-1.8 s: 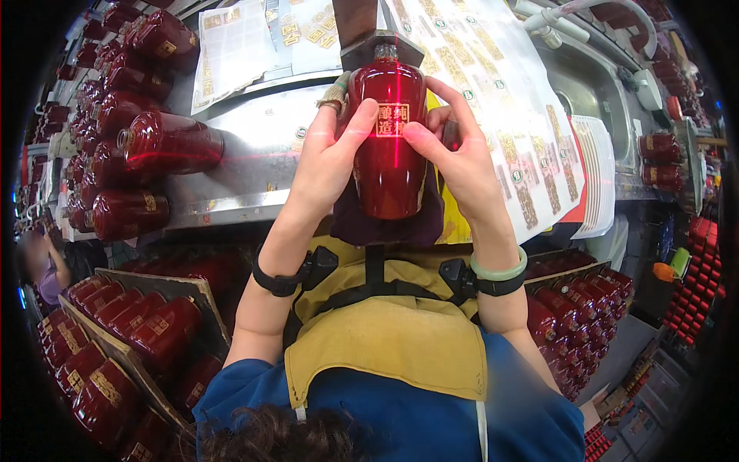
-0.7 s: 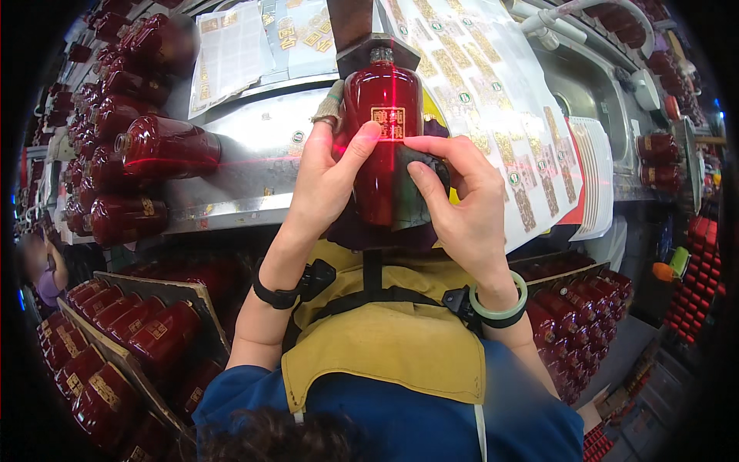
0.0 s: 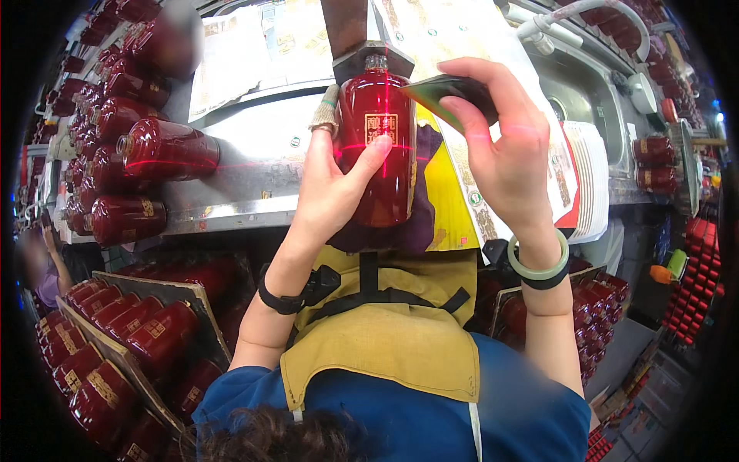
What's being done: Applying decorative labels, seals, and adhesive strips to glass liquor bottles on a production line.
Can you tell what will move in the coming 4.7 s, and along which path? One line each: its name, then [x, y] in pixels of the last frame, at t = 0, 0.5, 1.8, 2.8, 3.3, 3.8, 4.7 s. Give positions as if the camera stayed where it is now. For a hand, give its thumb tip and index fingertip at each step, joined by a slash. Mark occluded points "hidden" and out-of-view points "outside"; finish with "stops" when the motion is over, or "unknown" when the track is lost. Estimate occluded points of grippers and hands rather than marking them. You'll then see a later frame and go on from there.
red glass liquor bottle: [378, 144] [379, 145] [379, 144] [378, 148] [378, 148] [381, 167] [138, 87]
dark green scraper card: [453, 99] [441, 137] [442, 130] [382, 222] [349, 77] [488, 143] hidden
left hand: [388, 138]/[356, 96] [367, 115]/[344, 85] [387, 141]/[360, 101] [228, 142]/[285, 97] [246, 138]/[304, 99] [404, 114]/[404, 107] [155, 73]/[118, 61]
right hand: [463, 95]/[456, 68] [395, 141]/[415, 111] [405, 132]/[420, 94] [405, 197]/[390, 189] [371, 103]/[351, 91] [488, 137]/[499, 116] unknown

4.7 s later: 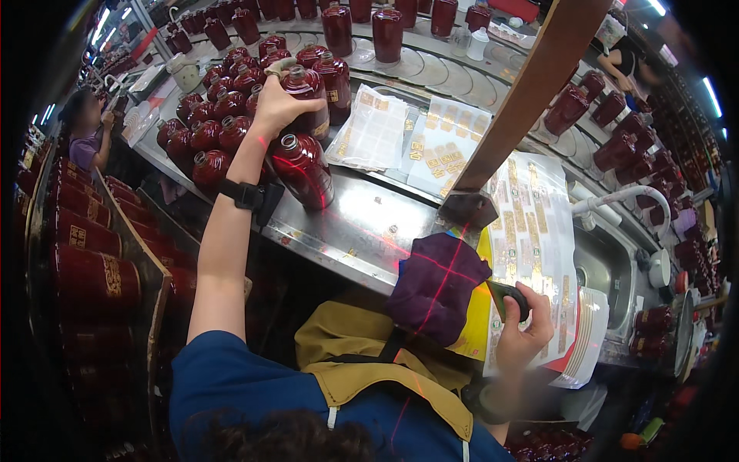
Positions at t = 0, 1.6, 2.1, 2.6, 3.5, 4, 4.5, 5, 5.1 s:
red glass liquor bottle: [305, 102] [317, 113] stops
red glass liquor bottle: [304, 171] [450, 259] [448, 260] stops
dark green scraper card: hidden [473, 288] [462, 301] [463, 302] [502, 241] stops
gold two-character label with emblem: hidden hidden [435, 173] [429, 182] [459, 247] [461, 252] stops
left hand: [321, 102]/[296, 63] [454, 213]/[440, 191] [427, 202]/[428, 194] [422, 178]/[431, 149] [465, 265]/[450, 214] [460, 268]/[450, 225] stops

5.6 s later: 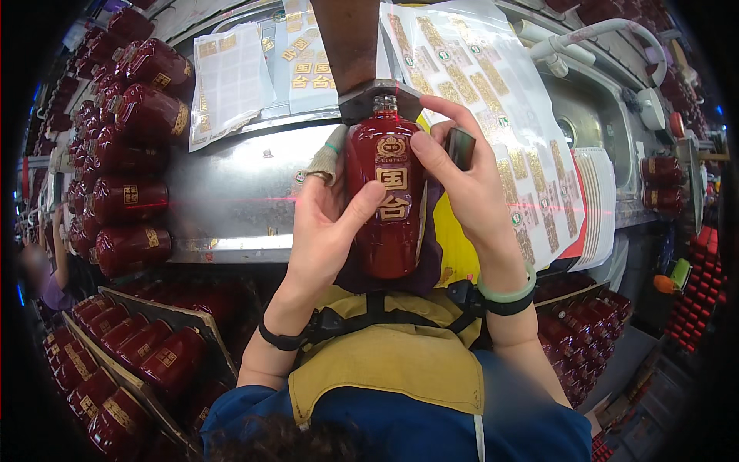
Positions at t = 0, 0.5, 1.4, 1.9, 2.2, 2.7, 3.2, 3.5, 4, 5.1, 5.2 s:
dark green scraper card: [460, 149] [452, 173] [452, 171] [423, 122] [424, 75] [451, 168] [445, 141] [442, 137] [441, 133] stops
left hand: [387, 187]/[355, 131] [378, 171]/[351, 127] [379, 171]/[352, 125] [398, 178]/[354, 126] [400, 179]/[355, 126] [383, 162]/[355, 117] [393, 172]/[356, 119] stops
right hand: [405, 145]/[414, 108] [396, 175]/[417, 125] [395, 173]/[416, 124] [441, 116]/[436, 82] [447, 68]/[422, 49] [393, 179]/[413, 124] [392, 140]/[403, 119] [387, 141]/[401, 117] [382, 139]/[398, 120] [384, 138]/[398, 118] [390, 132]/[401, 117]

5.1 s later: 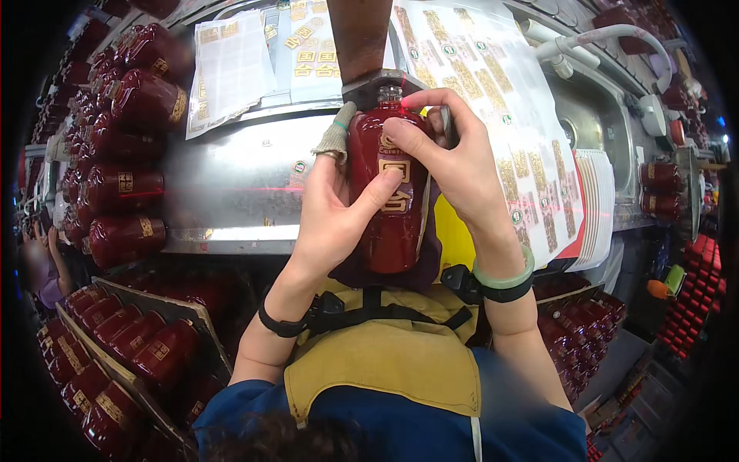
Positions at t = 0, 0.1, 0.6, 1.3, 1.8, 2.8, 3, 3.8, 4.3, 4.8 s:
dark green scraper card: [448, 125] [449, 124] [452, 133] [470, 96] [460, 188] [379, 161] [384, 219] [355, 260] [393, 216] [495, 141]
right hand: [388, 129]/[403, 110] [395, 124]/[406, 109] [403, 135]/[412, 109] [466, 93]/[455, 65] [402, 193]/[429, 133] [410, 173]/[391, 165] [418, 214]/[395, 226] [384, 249]/[364, 247] [424, 226]/[423, 211] [514, 133]/[509, 103]

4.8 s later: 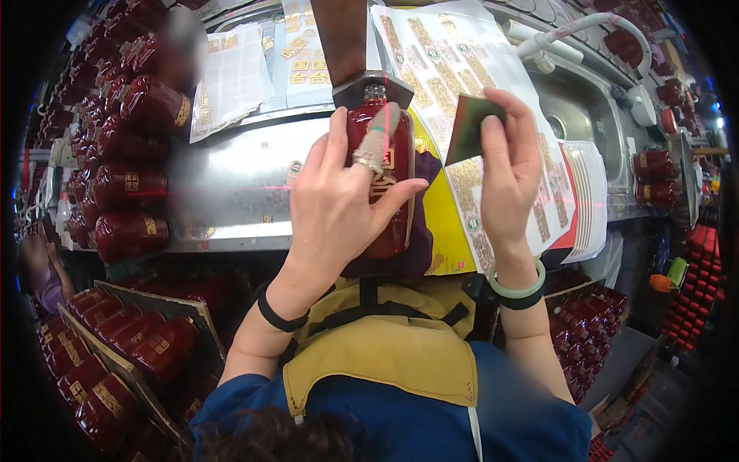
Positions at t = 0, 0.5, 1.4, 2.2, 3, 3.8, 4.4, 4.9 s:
dark green scraper card: [473, 128] [431, 128] [439, 142] [371, 173] hidden hidden [549, 230] [499, 232]
gold strip label with green round seal: hidden hidden hidden [488, 80] [489, 72] [500, 65] [449, 206] [392, 252]
left hand: [411, 189]/[385, 118] [362, 115]/[355, 104] [360, 135]/[350, 104] [280, 135]/[309, 114] [289, 136]/[300, 112] [297, 141]/[301, 111] [425, 173]/[441, 118] [336, 212]/[316, 165]
right hand: [490, 119]/[484, 93] [388, 114]/[398, 109] [397, 134]/[404, 103] [402, 198]/[388, 187] [510, 109]/[496, 93] [528, 83]/[535, 92] [461, 220]/[473, 164] [443, 240]/[449, 232]

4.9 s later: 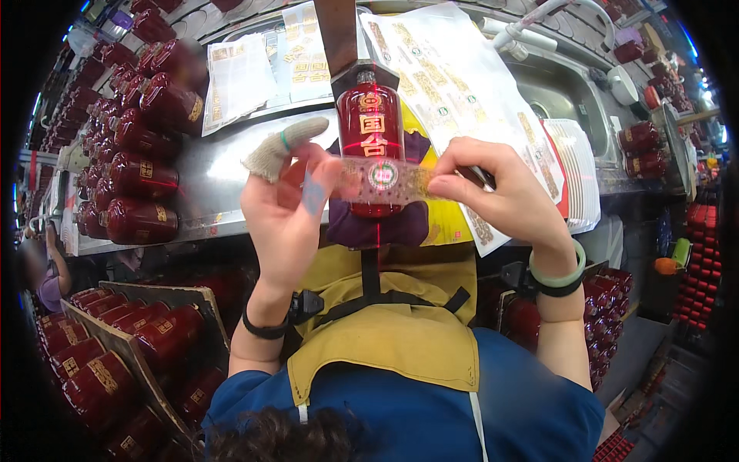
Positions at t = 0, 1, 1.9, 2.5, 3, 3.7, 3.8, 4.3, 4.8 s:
dark green scraper card: [482, 177] [439, 176] [438, 176] [438, 175] [437, 176] [440, 175] [440, 175] [439, 175] [391, 183]
gold strip label with green round seal: [382, 177] [376, 173] [375, 173] [376, 172] [376, 172] [376, 173] [376, 172] [376, 173] [362, 174]
left hand: [335, 163]/[318, 125] [342, 175]/[335, 153] stops
right hand: [431, 187]/[437, 184] [406, 170]/[407, 174] [405, 170]/[410, 175] [404, 169]/[408, 175] [404, 170]/[409, 174] [405, 171]/[409, 174] [405, 170]/[409, 174] [403, 171]/[408, 172] [392, 172]/[385, 154]

